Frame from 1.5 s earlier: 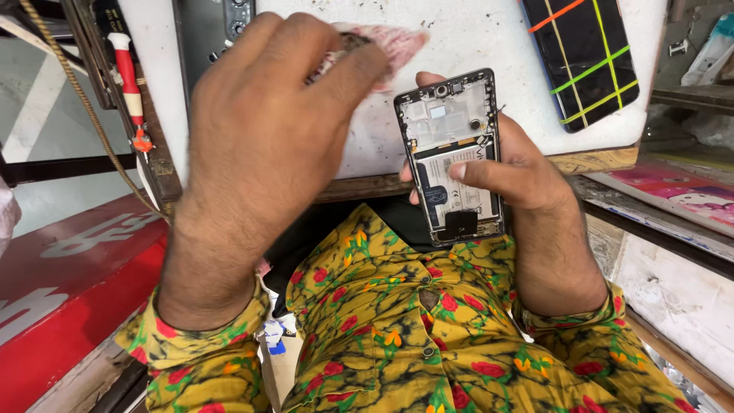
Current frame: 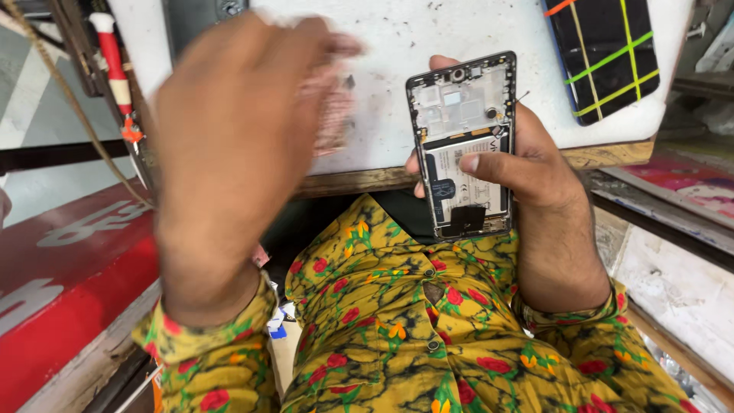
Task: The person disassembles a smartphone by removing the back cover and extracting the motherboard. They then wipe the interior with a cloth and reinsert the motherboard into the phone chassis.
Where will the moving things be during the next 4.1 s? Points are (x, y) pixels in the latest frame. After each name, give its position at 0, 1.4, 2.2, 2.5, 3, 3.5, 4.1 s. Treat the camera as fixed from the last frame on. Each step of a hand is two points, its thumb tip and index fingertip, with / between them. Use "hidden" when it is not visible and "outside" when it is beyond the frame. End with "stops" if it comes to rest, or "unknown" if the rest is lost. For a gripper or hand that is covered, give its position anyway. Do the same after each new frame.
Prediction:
pink patterned cloth: (330, 101) hidden (99, 46) stops
right hand: (469, 166)/(439, 70) (479, 161)/(447, 91) (463, 171)/(431, 111) (461, 177)/(430, 120) (464, 176)/(432, 113) (463, 173)/(433, 109) (464, 173)/(434, 106)

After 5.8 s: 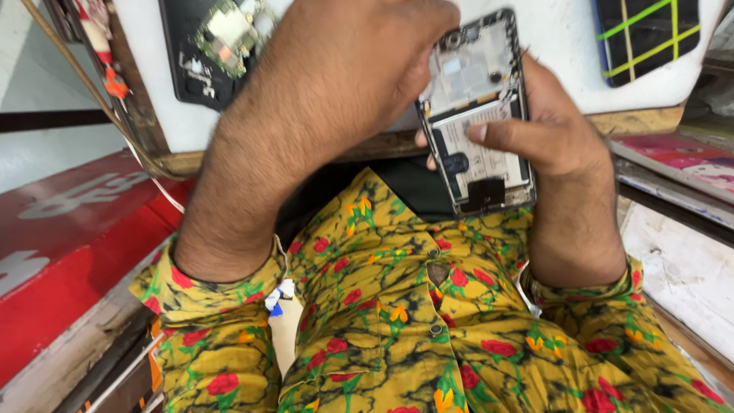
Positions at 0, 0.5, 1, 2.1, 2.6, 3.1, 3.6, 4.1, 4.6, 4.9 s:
opened phone chassis with battery: (476, 112) (475, 101) (472, 101) (489, 81) (492, 74) (457, 91) (457, 114) (475, 82) (467, 67) (473, 70)
gold braided cable: (80, 75) (132, 89) (179, 101) (355, 30) (364, 36) (292, 49) (179, 68) (182, 300) (168, 334) (167, 334)
right hand: (487, 137)/(452, 61) (484, 107)/(445, 65) (476, 116)/(444, 52) (485, 94)/(453, 29) (492, 92)/(466, 18) (461, 109)/(422, 45) (460, 128)/(429, 58) (480, 102)/(455, 20) (492, 81)/(459, 59) (488, 84)/(459, 43)

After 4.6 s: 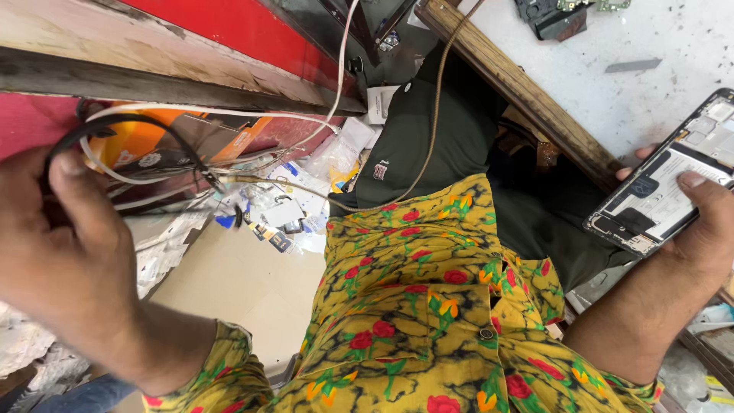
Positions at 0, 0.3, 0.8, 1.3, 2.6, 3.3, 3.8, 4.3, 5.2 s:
opened phone chassis with battery: (674, 172) (690, 175) (729, 193) (726, 194) (716, 188) outside outside (713, 237) outside
gold braided cable: (434, 126) (440, 124) outside outside outside outside outside outside outside
black cable: (120, 119) (146, 99) hidden hidden hidden hidden hidden hidden hidden
left hand: (68, 197)/(76, 184) (81, 172)/(76, 164) (450, 212)/(461, 196) (439, 115)/(424, 97) (682, 176)/outside (644, 211)/(692, 135) (634, 232)/(683, 191) outside outside
right hand: (691, 193)/(669, 164) (700, 190)/(693, 152) (714, 199)/(733, 141) (698, 205)/(709, 153) (685, 205)/(715, 152) (704, 204)/(729, 159) (676, 248)/(696, 209) (677, 242)/(705, 212) (727, 150)/outside

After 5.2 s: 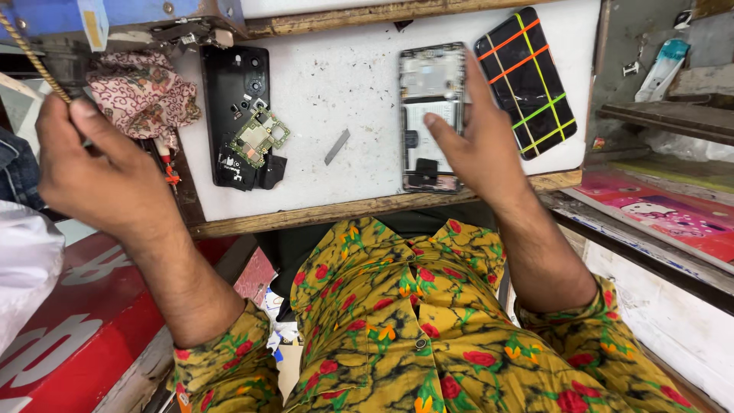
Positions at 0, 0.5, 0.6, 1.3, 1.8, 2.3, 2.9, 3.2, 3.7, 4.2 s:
opened phone chassis with battery: (432, 117) (516, 116) (509, 134) (498, 157) (422, 121) (421, 113) stops
gold braided cable: (40, 69) (60, 103) (60, 103) (60, 103) (60, 103) (57, 109) (68, 126) (187, 264) (152, 333) outside
left hand: (75, 114)/(65, 88) (416, 127)/(429, 99) (394, 85)/(408, 64) (374, 93)/(387, 71) (219, 160)/(225, 134) (82, 112)/(62, 98) (112, 160)/(110, 181) (226, 317)/(226, 311) (287, 346)/(286, 329) outside
right hand: (433, 125)/(472, 61) (507, 110)/(542, 53) (507, 129)/(541, 72) (500, 154)/(527, 96) (431, 127)/(451, 60) (476, 167)/(479, 117) (314, 285)/(283, 266) (262, 311)/(222, 288) outside/(232, 386) outside/(261, 398)

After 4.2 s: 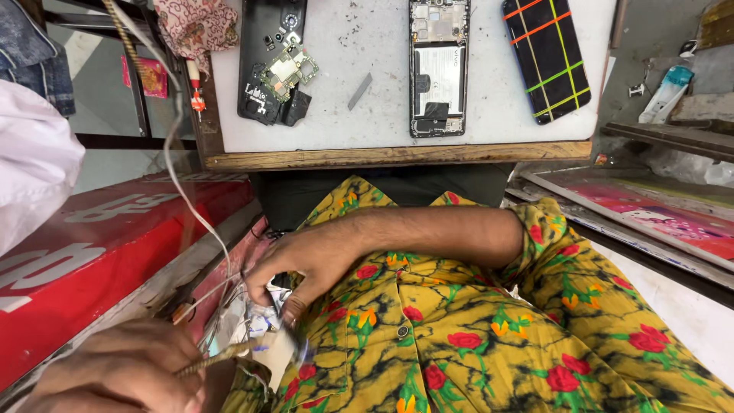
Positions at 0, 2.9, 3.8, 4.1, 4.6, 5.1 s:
gold braided cable: (206, 364) outside hidden hidden hidden hidden
thin grey metal blade: (360, 92) (360, 92) (360, 92) (360, 92) (369, 75) (339, 46)
left hand: outside/(153, 397) (289, 38)/(264, 7) unknown

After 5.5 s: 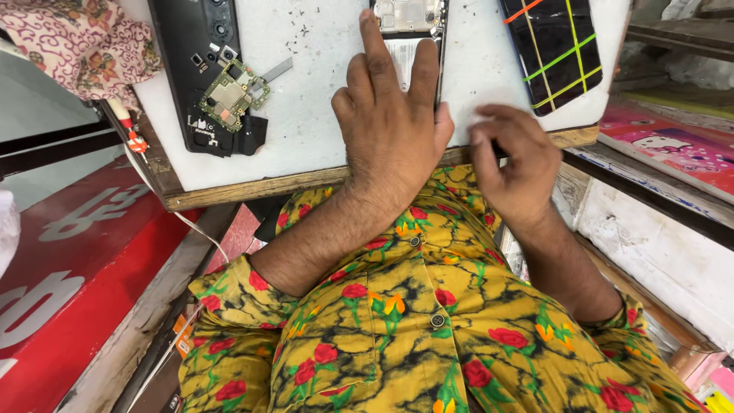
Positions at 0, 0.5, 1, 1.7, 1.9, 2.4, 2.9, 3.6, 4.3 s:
opened phone chassis with battery: (407, 55) (382, 77) (379, 94) (364, 83) (364, 79) (357, 84) (364, 91) (359, 111) (359, 111)
green motherboard: (233, 94) (233, 94) (233, 94) (233, 94) (233, 94) (233, 94) (233, 94) (250, 130) (305, 147)
left hand: (440, 108)/(422, 39) (369, 149)/(390, 95) (381, 138)/(379, 102) (381, 143)/(396, 119) (383, 142)/(397, 116) (378, 133)/(390, 103) (247, 127)/(201, 71) (258, 159)/(209, 124) (313, 170)/(274, 136)
right hand: (475, 130)/(475, 126) (488, 93)/(491, 94) (464, 141)/(455, 113) (425, 122)/(426, 107) (425, 122)/(425, 107) (425, 130)/(420, 113) (440, 129)/(431, 120) (373, 217)/(388, 201) (391, 211)/(385, 194)

